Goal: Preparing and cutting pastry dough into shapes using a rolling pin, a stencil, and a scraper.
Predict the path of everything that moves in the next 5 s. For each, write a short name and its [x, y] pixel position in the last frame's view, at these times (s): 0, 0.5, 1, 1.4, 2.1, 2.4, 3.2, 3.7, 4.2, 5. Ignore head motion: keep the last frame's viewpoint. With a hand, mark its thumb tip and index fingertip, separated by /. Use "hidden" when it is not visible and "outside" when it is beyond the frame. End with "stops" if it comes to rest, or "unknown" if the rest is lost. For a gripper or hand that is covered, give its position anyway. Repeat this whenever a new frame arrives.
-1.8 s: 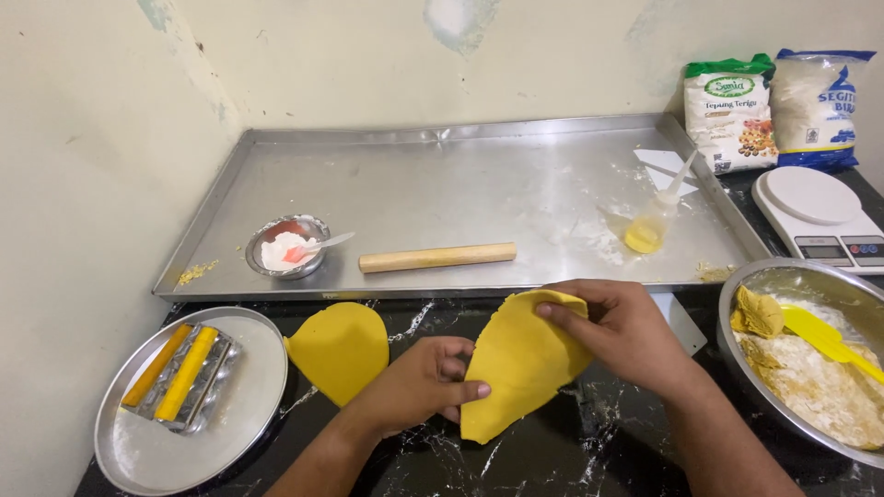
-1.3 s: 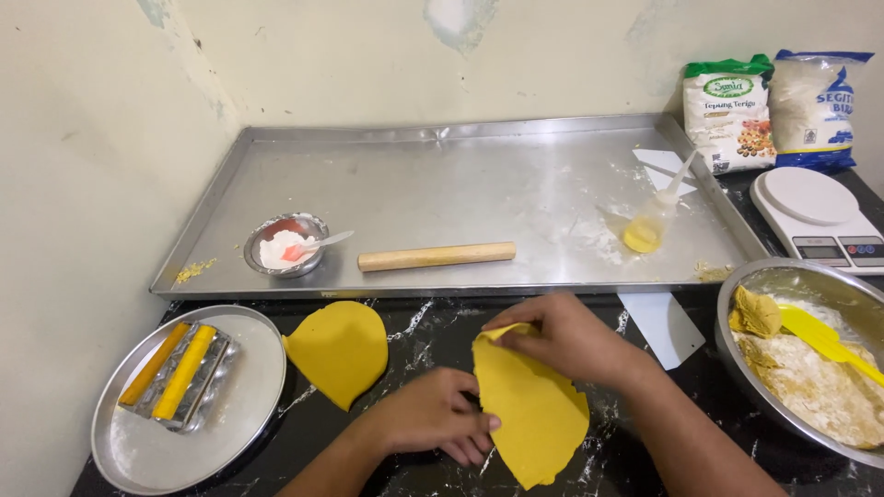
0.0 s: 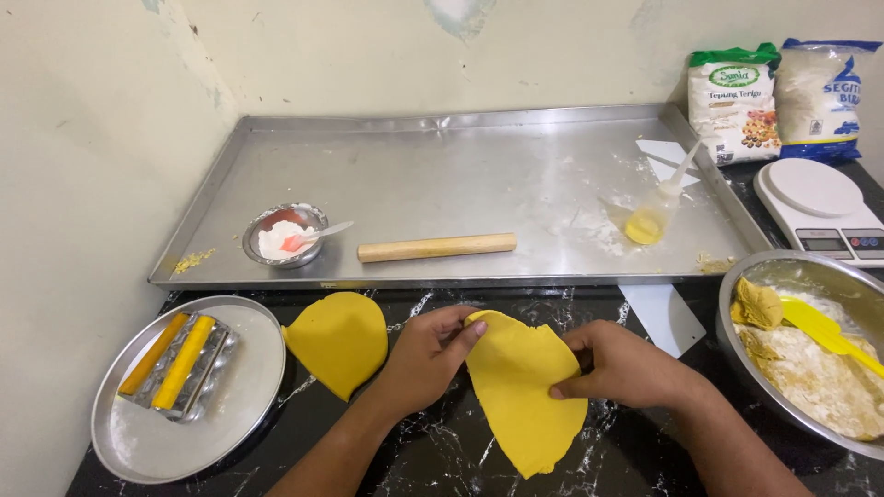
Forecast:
large yellow dough sheet: [526, 392] [527, 355] [524, 348] [561, 342] [530, 389] [534, 387] [528, 377] [514, 391] stops
yellow-handled round-shape pastry cutter: [191, 367] [191, 367] [191, 367] [191, 367] [191, 367] [191, 367] [191, 367] [191, 367] [200, 344] [458, 308]
left hand: [483, 328]/[493, 322] [468, 362]/[487, 320] [517, 332]/[518, 324] [515, 357]/[517, 344] [515, 344]/[507, 307] [516, 336]/[517, 334] [474, 315]/[468, 293] [453, 345]/[453, 306] [219, 361]/[187, 322] [438, 316]/[461, 285]
right hand: [552, 402]/[546, 377] [540, 351]/[532, 335] [544, 371]/[546, 338] [585, 303]/[577, 256] [523, 337]/[506, 280] [543, 391]/[535, 352] [547, 371]/[557, 331] [519, 400]/[516, 323] [483, 371]/[470, 322] [527, 338]/[525, 303]

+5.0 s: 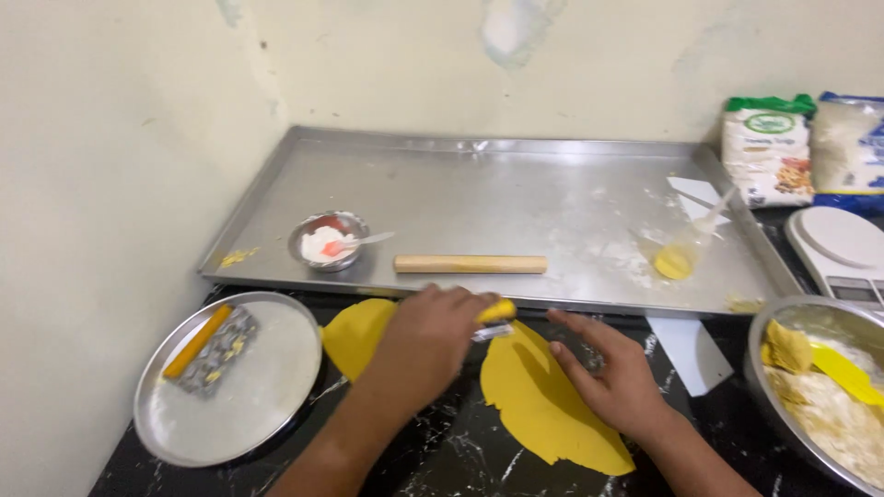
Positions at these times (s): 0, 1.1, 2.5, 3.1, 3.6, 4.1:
yellow-handled round-shape pastry cutter: [493, 319] [534, 336] [540, 348] [540, 353] stops
left hand: [470, 325]/[494, 296] [504, 337]/[513, 307] [509, 351]/[507, 306] [510, 348]/[511, 313] [512, 350]/[513, 314] [501, 333]/[507, 313]
right hand: [554, 353]/[553, 317] [546, 360]/[544, 321] [527, 338]/[543, 337] [527, 342]/[543, 346] [528, 342]/[542, 347] [532, 330]/[535, 320]

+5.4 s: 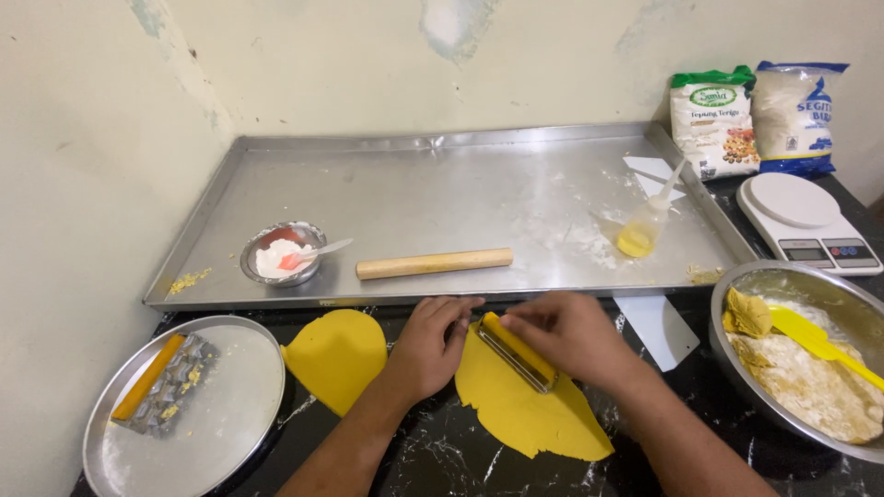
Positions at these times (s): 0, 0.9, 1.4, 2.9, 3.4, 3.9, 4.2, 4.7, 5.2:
left hand: [463, 324]/[479, 300] [452, 331]/[482, 298] [441, 327]/[462, 296] [447, 336]/[466, 299] [445, 339]/[465, 300] [459, 346]/[494, 305] [460, 347]/[496, 314] [458, 337]/[489, 294] [442, 336]/[461, 286]
right hand: [507, 328]/[516, 325] [528, 352]/[532, 345] [483, 310]/[502, 317] [489, 328]/[506, 331] [512, 341]/[518, 334] [528, 350]/[527, 337] [549, 372]/[553, 369] [526, 347]/[532, 335] [475, 297]/[486, 307]

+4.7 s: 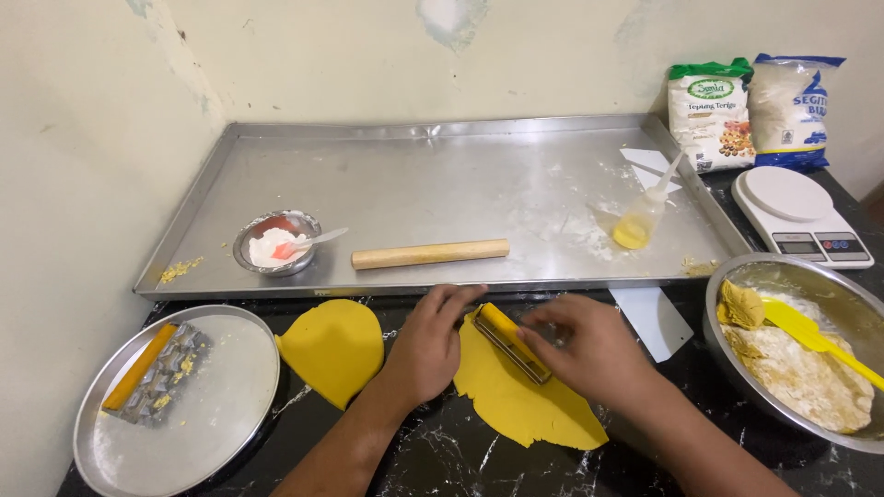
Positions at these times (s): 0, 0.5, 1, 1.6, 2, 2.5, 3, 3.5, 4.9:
yellow-handled round-shape pastry cutter: [511, 342] [501, 356] [486, 333] [484, 332] [485, 331] [528, 346] stops
white plastic dough scraper: [652, 320] [652, 320] [652, 320] [652, 320] [652, 320] [652, 320] [652, 320] [631, 318] [621, 316]
left hand: [452, 330]/[483, 287] [435, 329]/[455, 279] [440, 332]/[458, 282] [439, 334]/[459, 285] [441, 336]/[460, 286] [445, 337]/[475, 295] [491, 382]/[537, 337] [457, 340]/[477, 281] [485, 379]/[538, 341]
right hand: [520, 340]/[526, 328] [468, 291]/[479, 300] [491, 325]/[499, 315] [488, 324]/[504, 325] [489, 328]/[502, 327] [586, 307]/[592, 303] [603, 303]/[616, 301] [610, 322]/[627, 304] [601, 323]/[624, 283]

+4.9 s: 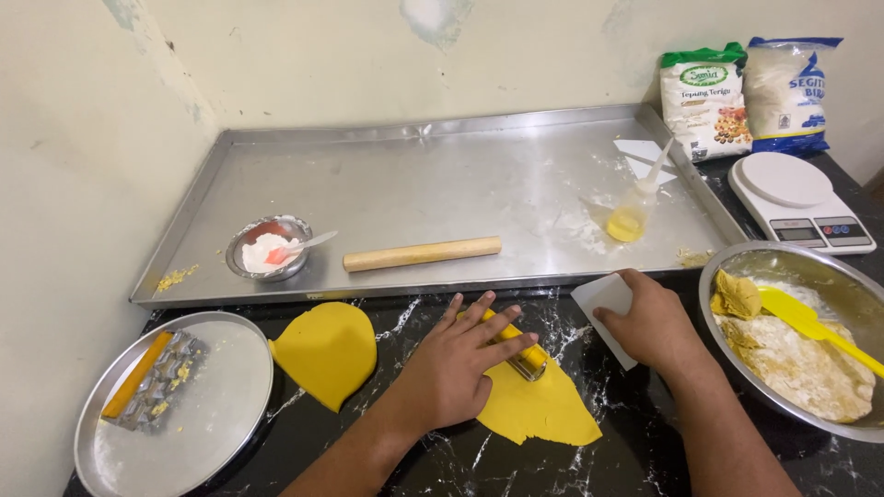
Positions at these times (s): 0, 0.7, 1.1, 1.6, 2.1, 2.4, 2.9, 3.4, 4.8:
yellow-handled round-shape pastry cutter: [519, 348] [519, 348] [498, 336] [481, 325] [478, 324] [491, 329] [604, 298] [631, 301] [631, 301]
white plastic dough scraper: [608, 312] [554, 326] [477, 325] [399, 324] [389, 329] [389, 330] [410, 326] [466, 320] [437, 321]
left hand: [481, 376]/[534, 338] [458, 331]/[468, 289] [460, 309]/[466, 295] [373, 286]/[381, 276] [373, 284]/[383, 277] [374, 284]/[383, 278] [389, 284]/[395, 277] [433, 284]/[439, 279] [434, 290]/[430, 283]
right hand: [599, 317]/[623, 275] [575, 281]/[563, 296] [506, 331]/[502, 316] [495, 323]/[496, 316] [493, 323]/[507, 321] [492, 337]/[508, 321] [594, 301]/[606, 278] [528, 317]/[528, 300] [478, 326]/[497, 330]

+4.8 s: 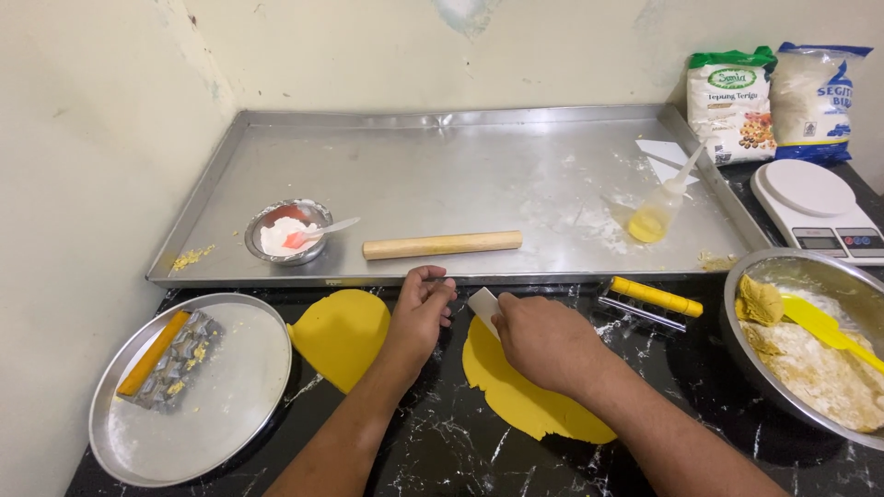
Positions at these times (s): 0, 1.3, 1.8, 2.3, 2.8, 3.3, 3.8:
left hand: [451, 282]/[446, 275] [451, 282]/[446, 275] [452, 281]/[447, 276] [452, 281]/[448, 275] [477, 307]/[478, 286] [459, 295]/[468, 281] [452, 291]/[459, 276]

